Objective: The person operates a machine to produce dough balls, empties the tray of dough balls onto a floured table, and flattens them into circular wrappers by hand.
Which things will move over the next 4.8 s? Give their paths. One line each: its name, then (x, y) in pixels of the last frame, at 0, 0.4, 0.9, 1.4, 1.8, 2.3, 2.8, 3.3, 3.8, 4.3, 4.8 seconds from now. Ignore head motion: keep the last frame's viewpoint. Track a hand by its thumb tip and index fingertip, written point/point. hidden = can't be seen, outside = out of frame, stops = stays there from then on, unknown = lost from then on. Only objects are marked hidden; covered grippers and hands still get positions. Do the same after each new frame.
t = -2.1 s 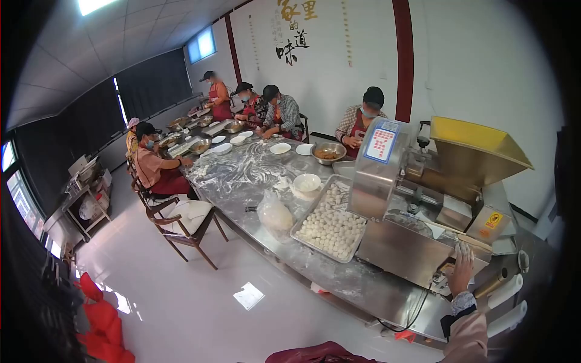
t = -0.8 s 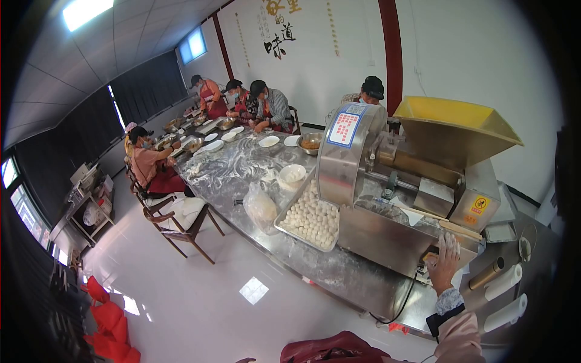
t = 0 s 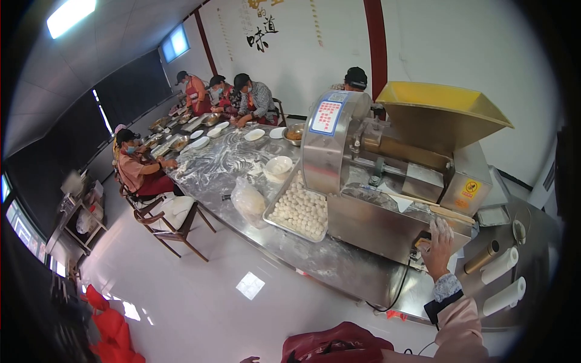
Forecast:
left hand: outside/(259, 357) (260, 362)/(261, 355) outside/(258, 362) outside/(258, 362) (248, 350)/(251, 344) (219, 310)/(220, 308) (219, 283)/(222, 281) (237, 254)/(241, 253) (265, 218)/(269, 218) (267, 179)/(270, 176) (285, 176)/(283, 168)
right hand: (424, 248)/(434, 222) (425, 247)/(434, 222) (425, 244)/(436, 220) (424, 244)/(435, 220) (423, 245)/(434, 218) (429, 248)/(439, 219) (430, 249)/(440, 221) (428, 248)/(437, 218) (428, 249)/(436, 217) (445, 263)/(457, 242) (446, 276)/(461, 261)

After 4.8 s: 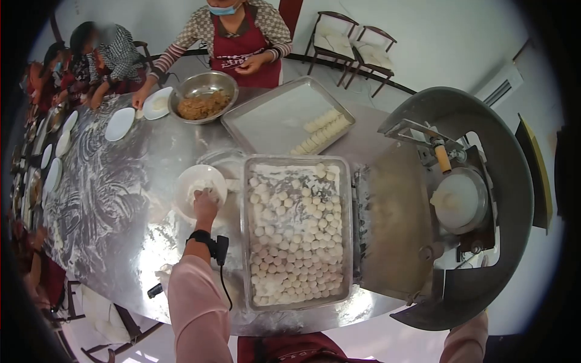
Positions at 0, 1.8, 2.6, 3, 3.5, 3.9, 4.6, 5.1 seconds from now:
large rectangular metal tray: (297, 231) (300, 234) (244, 271) (215, 330) (149, 306) (107, 281) (105, 255) (79, 243)
batch of white dough balls: (296, 240) (296, 240) (253, 280) (228, 344) (140, 318) (106, 288) (88, 253) (62, 227)
left hand: (217, 200)/(203, 184) (242, 181)/(246, 161) (157, 225)/(148, 218) (116, 301)/(116, 299) (85, 302)/(81, 295) (62, 289)/(62, 289) (66, 267)/(67, 268) (39, 234)/(43, 232)
right hand: (475, 281)/(486, 271) (385, 308)/(387, 300) (321, 324)/(319, 323) (313, 357)/(319, 349) (236, 337)/(242, 332) (174, 289)/(179, 281) (136, 238)/(146, 243) (111, 227)/(120, 223)

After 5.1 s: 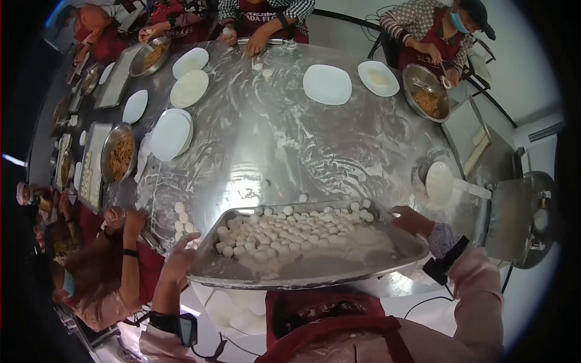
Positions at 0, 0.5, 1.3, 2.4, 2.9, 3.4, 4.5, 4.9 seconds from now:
large rectangular metal tray: (304, 245) (300, 227) (327, 271) (384, 299) (434, 269) (466, 227) stops
batch of white dough balls: (290, 233) (291, 211) (294, 188) stops
left hand: (196, 252)/(199, 242) (215, 206)/(228, 208) (214, 251)/(216, 239) (292, 339)/(277, 325) (365, 319)/(363, 306) (311, 341)/(302, 335) (258, 360)/(260, 360) outside
right hand: (391, 221)/(389, 213) (399, 214)/(393, 211) (416, 237)/(410, 225) (442, 289)/(442, 271) (464, 290)/(464, 282) (450, 272)/(455, 268) (411, 298)/(411, 300) (401, 309)/(401, 309)

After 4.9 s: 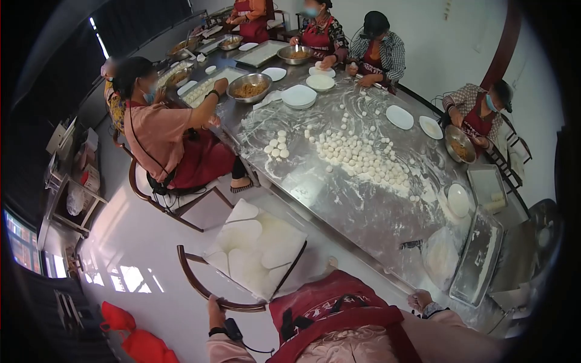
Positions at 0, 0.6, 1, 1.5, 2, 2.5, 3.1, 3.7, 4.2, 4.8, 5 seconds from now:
wooden chair with white cushion: (250, 254) (255, 240) (272, 215) hidden hidden hidden hidden hidden hidden hidden hidden
batch of white dough balls: (360, 160) (360, 160) (360, 160) (360, 160) (360, 160) (360, 160) (360, 160) (361, 159) (363, 165) (367, 170) (367, 170)
left hand: (215, 296)/(217, 297) (232, 248)/(223, 237) (288, 184)/(289, 178) (291, 150)/(294, 149) (332, 138)/(335, 127) (346, 114)/(347, 107) (377, 123)/(383, 118) (353, 145)/(362, 139) (326, 160)/(338, 152) (311, 168)/(316, 160) (302, 165)/(305, 160)
right hand: (413, 295)/(413, 295) (407, 266)/(404, 265) (391, 276)/(392, 269) (338, 194)/(340, 193) (327, 149)/(332, 139) (398, 168)/(406, 161) (411, 168)/(419, 165) (369, 152)/(379, 141) (334, 171)/(344, 152) (312, 178)/(320, 164) (309, 174)/(316, 161)

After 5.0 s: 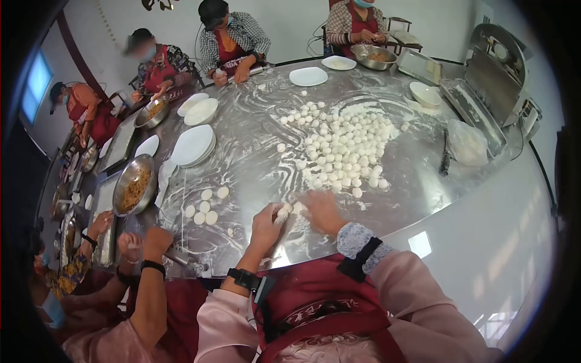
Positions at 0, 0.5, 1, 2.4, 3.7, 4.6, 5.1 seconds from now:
left hand: (283, 215)/(280, 205) (264, 213)/(262, 210) (270, 224)/(265, 209) (271, 203)/(266, 183) (286, 193)/(278, 171) (315, 198)/(312, 174) (289, 203)/(285, 183)
right hand: (303, 215)/(295, 192) (296, 215)/(294, 202) (306, 217)/(303, 205) (290, 223)/(294, 213) (297, 215)/(297, 206) (347, 200)/(351, 187) (301, 227)/(302, 215)

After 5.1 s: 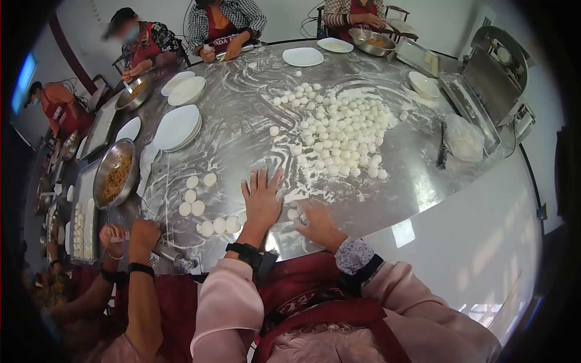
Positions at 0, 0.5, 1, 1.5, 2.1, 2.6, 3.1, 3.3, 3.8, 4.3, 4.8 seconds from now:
left hand: (284, 192)/(280, 170) (317, 196)/(315, 170) (288, 194)/(285, 170) (326, 196)/(326, 171) (323, 194)/(320, 168) (300, 191)/(294, 166) (322, 189)/(316, 165) (305, 195)/(299, 172) (316, 212)/(315, 202) (336, 188)/(333, 157) (313, 184)/(311, 157)
right hand: (297, 219)/(298, 207) (346, 187)/(354, 175) (300, 218)/(303, 203) (341, 184)/(349, 171) (334, 196)/(341, 181) (308, 214)/(311, 200) (334, 173)/(336, 160) (330, 201)/(333, 188) (336, 215)/(339, 202) (342, 217)/(344, 202) (321, 219)/(324, 203)

